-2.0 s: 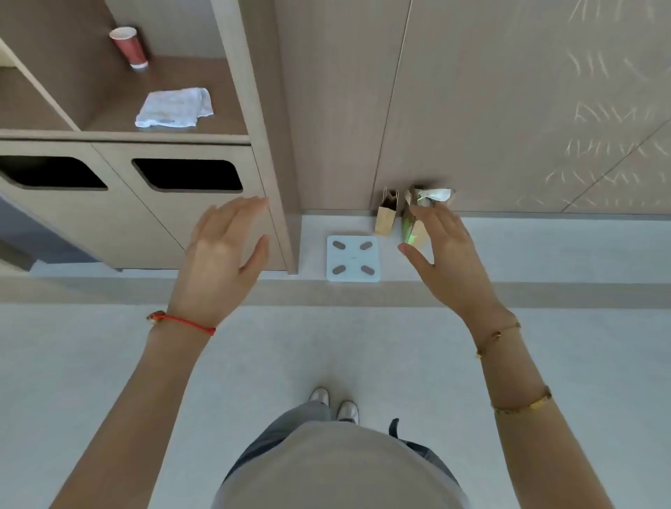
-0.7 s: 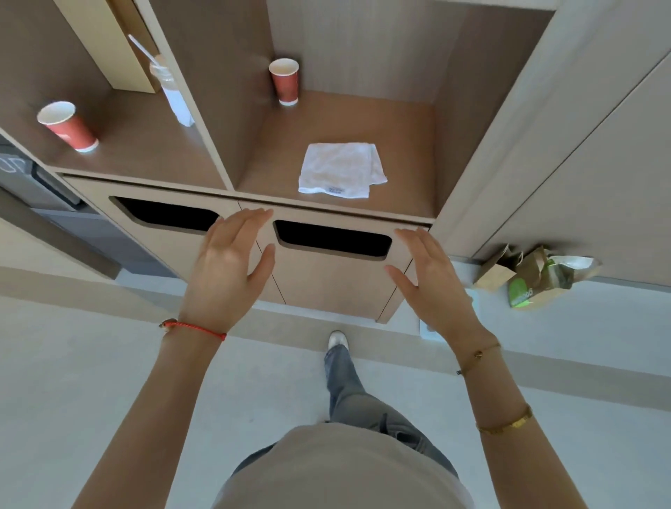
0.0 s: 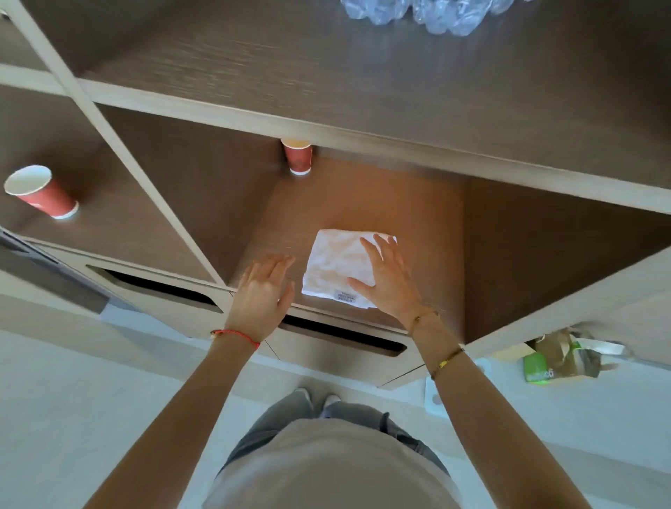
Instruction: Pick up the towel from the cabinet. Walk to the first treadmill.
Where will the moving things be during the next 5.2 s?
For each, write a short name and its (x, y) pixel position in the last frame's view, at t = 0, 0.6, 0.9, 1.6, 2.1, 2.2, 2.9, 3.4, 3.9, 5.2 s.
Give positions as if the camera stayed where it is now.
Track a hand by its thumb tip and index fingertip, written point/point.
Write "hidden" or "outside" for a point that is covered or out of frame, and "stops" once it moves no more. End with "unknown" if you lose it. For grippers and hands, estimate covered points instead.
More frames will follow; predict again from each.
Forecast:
white towel: (344, 268) (340, 269) (347, 291) (394, 481) outside outside hidden hidden hidden hidden
left hand: (287, 286)/(288, 261) (288, 287)/(291, 268) (289, 287)/(294, 269) (295, 381)/(316, 364) outside outside unknown
right hand: (349, 277)/(365, 239) (342, 276)/(354, 261) (358, 290)/(365, 282) (402, 494)/(415, 502) outside outside unknown

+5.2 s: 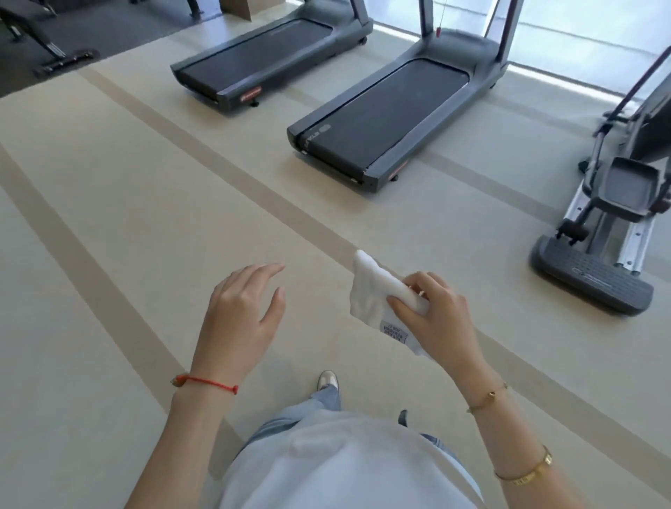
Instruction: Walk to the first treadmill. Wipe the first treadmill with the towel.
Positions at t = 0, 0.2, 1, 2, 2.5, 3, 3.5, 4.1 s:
white towel: (383, 300) (386, 229) (451, 76) (494, 5) outside outside outside outside
left hand: (276, 291)/(278, 271) (296, 207)/(299, 194) (402, 51)/(404, 48) outside outside outside outside outside
right hand: (394, 302)/(403, 297) (395, 231)/(403, 227) (458, 76)/(464, 74) (498, 7)/(502, 5) outside outside outside outside

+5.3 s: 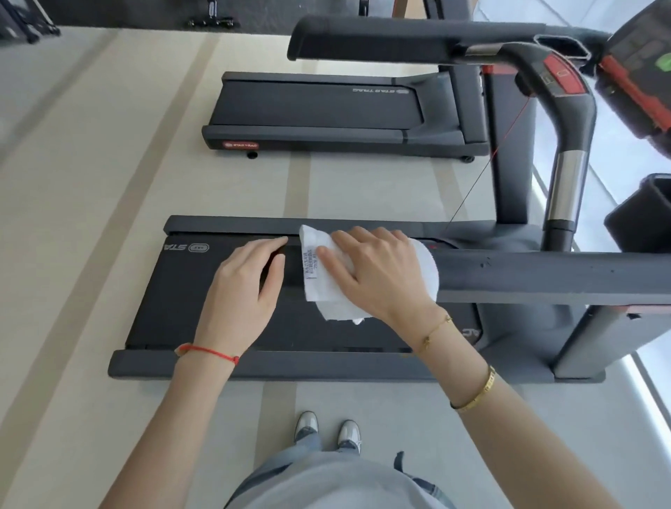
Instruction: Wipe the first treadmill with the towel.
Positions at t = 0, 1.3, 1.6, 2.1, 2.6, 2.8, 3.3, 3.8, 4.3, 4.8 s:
white towel: (356, 275) (360, 272) (350, 271) (348, 273) (474, 276) (432, 276) (482, 276) (434, 272) (390, 270) (360, 270)
left hand: (276, 258)/(283, 242) (267, 264)/(277, 243) (263, 263)/(276, 245) (272, 261)/(281, 244) (359, 252)/(365, 248) (366, 249)/(371, 250) (367, 244)/(373, 248) (318, 251)/(320, 246) (281, 260)/(282, 237) (260, 274)/(268, 241)
right hand: (327, 245)/(345, 254) (348, 234)/(356, 253) (339, 251)/(343, 244) (340, 267)/(343, 240) (479, 237)/(481, 262) (418, 241)/(426, 258) (477, 239)/(485, 262) (428, 235)/(437, 260) (379, 243)/(382, 245) (349, 240)/(357, 246)

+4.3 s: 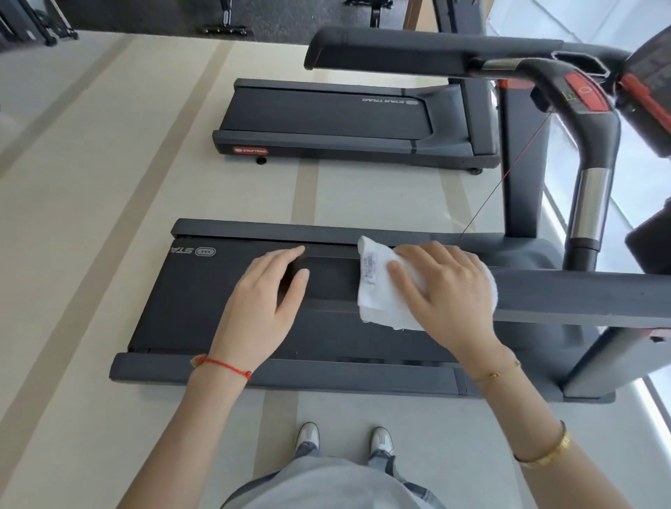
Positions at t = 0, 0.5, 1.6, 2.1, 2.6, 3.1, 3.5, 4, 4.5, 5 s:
white towel: (412, 285) (381, 284) (362, 283) (475, 290) (577, 294) (588, 298) (626, 299) (553, 298) (431, 289) (382, 282)
left hand: (301, 271)/(302, 248) (279, 285)/(288, 252) (297, 270)/(311, 256) (415, 267)/(418, 267) (507, 275)/(501, 270) (528, 273)/(517, 272) (530, 275)/(518, 267) (466, 278)/(453, 265) (359, 266)/(354, 258) (306, 263)/(309, 255)
right hand: (402, 257)/(403, 259) (372, 254)/(377, 260) (357, 258)/(358, 250) (479, 259)/(466, 261) (578, 276)/(564, 262) (579, 274)/(565, 267) (626, 268)/(607, 275) (536, 268)/(530, 275) (394, 250)/(410, 264) (360, 260)/(362, 258)

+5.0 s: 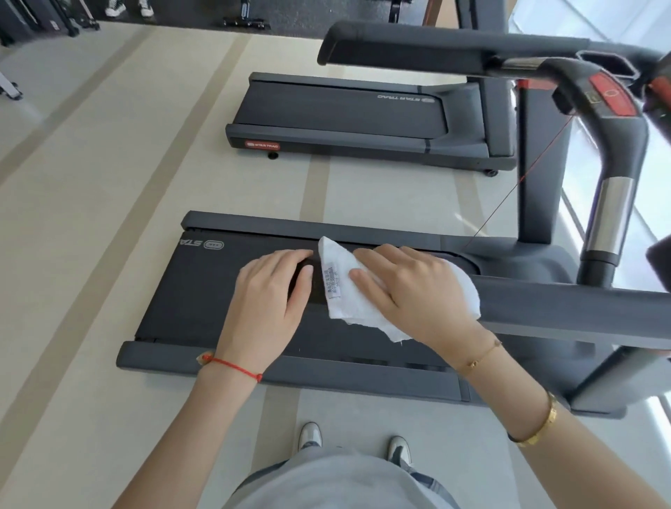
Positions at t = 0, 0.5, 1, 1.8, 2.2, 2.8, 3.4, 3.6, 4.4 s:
white towel: (383, 290) (364, 288) (368, 291) (438, 298) (547, 309) outside outside outside (629, 314)
left hand: (305, 267)/(310, 258) (298, 271)/(309, 259) (298, 273)/(309, 259) (349, 279)/(353, 262) (481, 281)/(479, 276) (664, 300)/(647, 299) (651, 292)/(636, 301) (655, 292)/(634, 303) (554, 287)/(547, 287)
right hand: (360, 266)/(364, 263) (353, 263)/(354, 260) (354, 260)/(358, 268) (435, 273)/(431, 263) (553, 284)/(537, 277) outside outside outside (622, 295)/(597, 289)

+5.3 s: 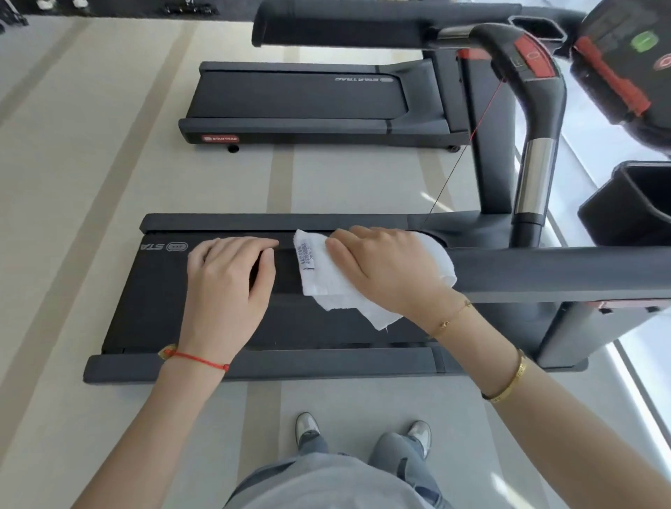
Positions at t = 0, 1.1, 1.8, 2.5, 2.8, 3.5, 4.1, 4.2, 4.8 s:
white towel: (362, 276) (310, 274) (329, 271) (350, 275) (308, 272) (346, 273) (340, 274) (314, 276) (354, 270)
left hand: (262, 250)/(273, 249) (230, 254)/(245, 240) (232, 256)/(246, 244) (234, 255)/(248, 243) (228, 257)/(246, 250) (231, 255)/(245, 242) (230, 256)/(244, 243) (228, 255)/(244, 246) (270, 252)/(280, 249)
right hand: (339, 237)/(351, 253) (284, 240)/(297, 254) (313, 267)/(315, 243) (346, 237)/(355, 261) (286, 258)/(291, 246) (338, 236)/(343, 260) (322, 236)/(335, 258) (291, 237)/(308, 260) (343, 248)/(344, 250)

